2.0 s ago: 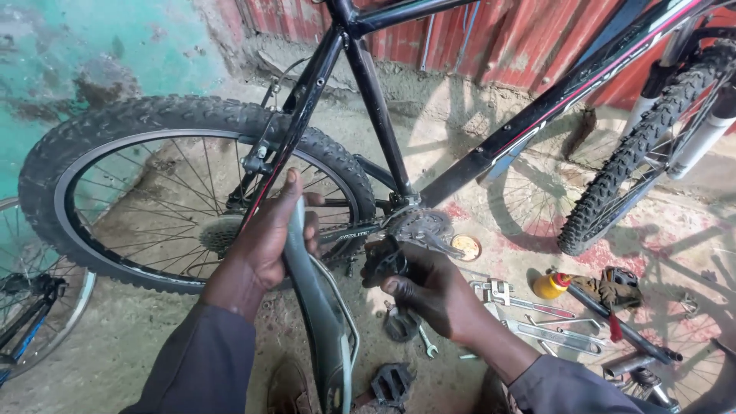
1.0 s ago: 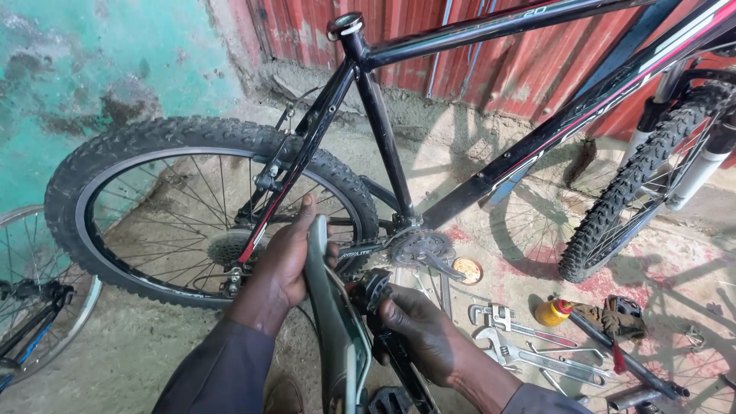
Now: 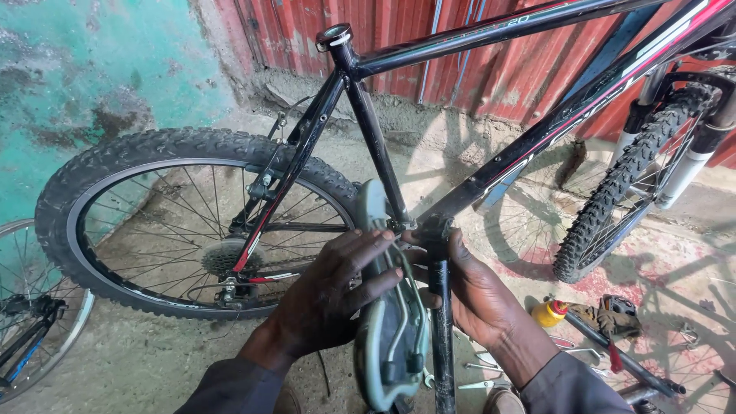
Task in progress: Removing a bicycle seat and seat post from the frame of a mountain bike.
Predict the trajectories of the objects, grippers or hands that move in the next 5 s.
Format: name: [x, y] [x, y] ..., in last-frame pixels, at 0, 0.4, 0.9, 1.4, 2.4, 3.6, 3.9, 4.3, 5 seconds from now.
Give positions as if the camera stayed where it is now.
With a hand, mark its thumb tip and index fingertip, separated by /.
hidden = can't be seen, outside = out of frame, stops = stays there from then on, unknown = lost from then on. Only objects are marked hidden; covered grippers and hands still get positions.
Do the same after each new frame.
grey and black bicycle saddle: [386, 301] [376, 320] [286, 216] [321, 250] [369, 263] [402, 243] [420, 229] [422, 223] [416, 219]
black seat post with clamp: [440, 322] [435, 303] [439, 324] [418, 293] [477, 329] [426, 352] [425, 349] [400, 338] [379, 337]
left hand: [392, 299]/[398, 273] [385, 318]/[363, 263] [279, 237]/[282, 199] [337, 265]/[346, 232] [387, 330]/[381, 223] [412, 306]/[394, 219] [415, 308]/[373, 237] [388, 268]/[399, 251] [408, 257]/[409, 270]
right hand: [458, 232]/[412, 237] [458, 237]/[406, 240] [443, 244]/[402, 238] [394, 294]/[388, 287] [384, 311]/[387, 286] [388, 287]/[408, 255] [402, 275]/[428, 239] [406, 266]/[432, 241] [450, 250]/[423, 231]

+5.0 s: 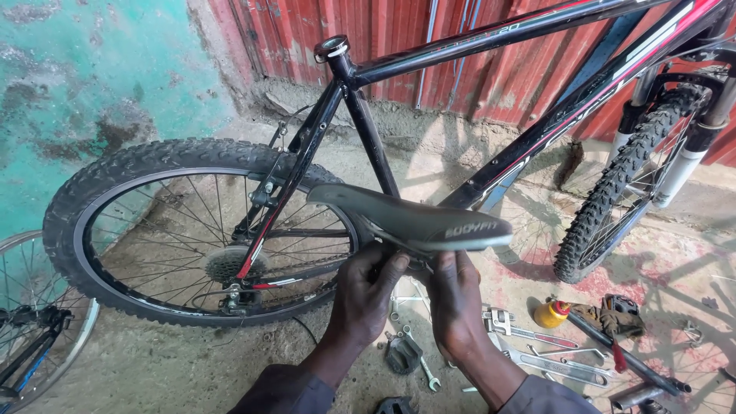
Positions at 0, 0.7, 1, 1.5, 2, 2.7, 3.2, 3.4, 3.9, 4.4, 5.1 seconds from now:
grey and black bicycle saddle: [412, 221] [402, 223] [390, 226] [389, 225] [374, 218] [383, 222] [377, 217] [382, 219] [382, 218] [380, 222] [379, 225]
black seat post with clamp: [377, 339] [358, 337] [350, 338] [348, 334] [350, 327] [354, 331] [362, 333] [363, 333] [364, 330] [359, 335] [352, 336]
left hand: [404, 259]/[405, 272] [403, 270]/[403, 264] [397, 262]/[393, 267] [380, 249]/[386, 255] [355, 246]/[368, 253] [363, 249]/[374, 257] [365, 240]/[377, 255] [367, 245]/[385, 251] [370, 245]/[382, 257] [373, 246]/[384, 256] [378, 247]/[380, 245]
right hand: [445, 252]/[419, 233] [424, 252]/[406, 242] [414, 262]/[408, 250] [415, 259]/[405, 245] [401, 256]/[410, 247] [399, 249]/[401, 250] [383, 265]/[403, 242] [390, 272]/[405, 236] [389, 272]/[411, 242] [392, 275]/[413, 275] [393, 275]/[417, 285]

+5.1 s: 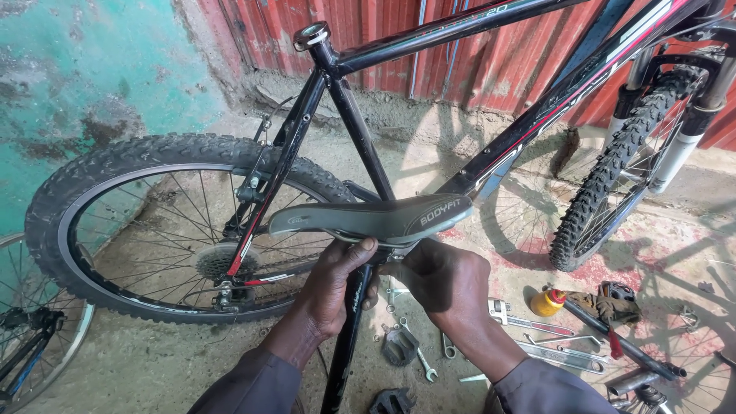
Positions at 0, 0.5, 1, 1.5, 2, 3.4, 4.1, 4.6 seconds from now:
grey and black bicycle saddle: [373, 219] [364, 216] [373, 222] [361, 227] [370, 248] [389, 256] [321, 203] [341, 207]
black seat post with clamp: [347, 331] [340, 329] [344, 329] [323, 338] [224, 321] [245, 318] [306, 317] [355, 319]
left hand: [372, 241]/[375, 240] [360, 238]/[364, 241] [369, 246]/[376, 253] [369, 250]/[366, 248] [343, 279]/[336, 238] [340, 275]/[360, 246] [333, 225]/[335, 227] [347, 226]/[363, 235]
right hand: [388, 269]/[413, 278] [409, 258]/[418, 247] [407, 252]/[409, 254] [425, 263]/[424, 253] [370, 319]/[353, 288] [369, 282]/[372, 280] [373, 287]/[377, 291] [374, 256]/[374, 251]

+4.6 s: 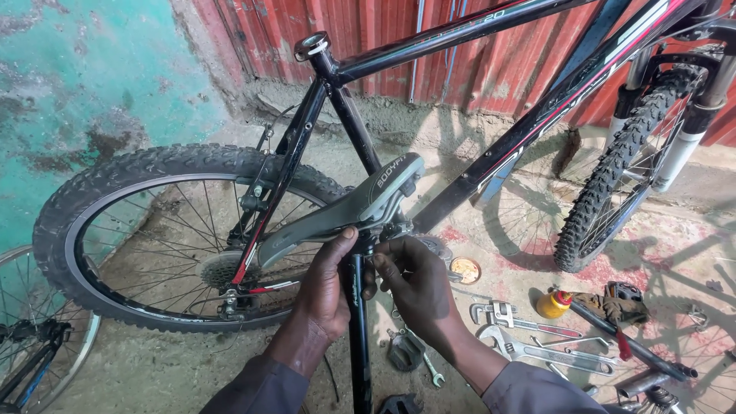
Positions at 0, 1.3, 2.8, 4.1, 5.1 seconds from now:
left hand: [348, 233]/[363, 242] [357, 241]/[372, 241] [358, 243]/[369, 246] [362, 247]/[369, 243] [352, 247]/[371, 240]
right hand: [375, 263]/[374, 257] [372, 263]/[369, 264] [368, 265]/[375, 273] [368, 269]/[379, 274] [367, 271]/[369, 273]

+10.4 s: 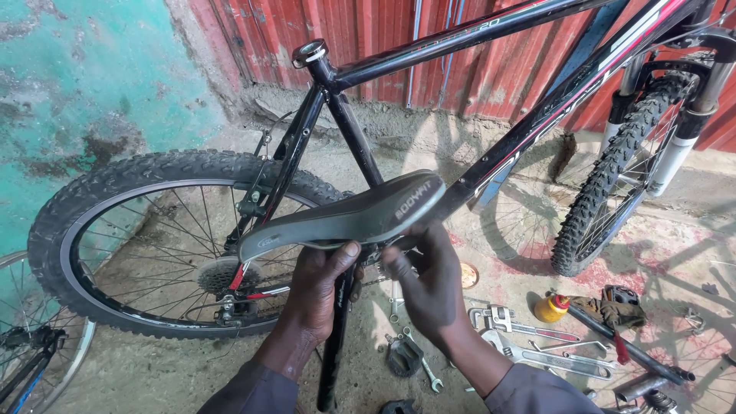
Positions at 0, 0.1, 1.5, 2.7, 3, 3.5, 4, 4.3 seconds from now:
grey and black bicycle saddle: [345, 220] [349, 222] [355, 225] [356, 227] [354, 230] [354, 231] [354, 238] [358, 245]
black seat post with clamp: [336, 324] [329, 323] [334, 335] [348, 337] [344, 339] [342, 342] [339, 347] [338, 351]
left hand: [355, 252]/[355, 235] [361, 255]/[361, 235] [368, 254]/[365, 258] [368, 250]/[375, 255] [367, 254]/[372, 256] [369, 256]/[375, 255] [374, 264]/[370, 270] [377, 269]/[374, 277]
right hand: [382, 254]/[391, 239] [400, 243]/[405, 216] [379, 265]/[378, 242] [376, 276]/[401, 255] [372, 281]/[381, 238] [374, 280]/[388, 259] [376, 285]/[390, 276] [375, 293]/[391, 297]

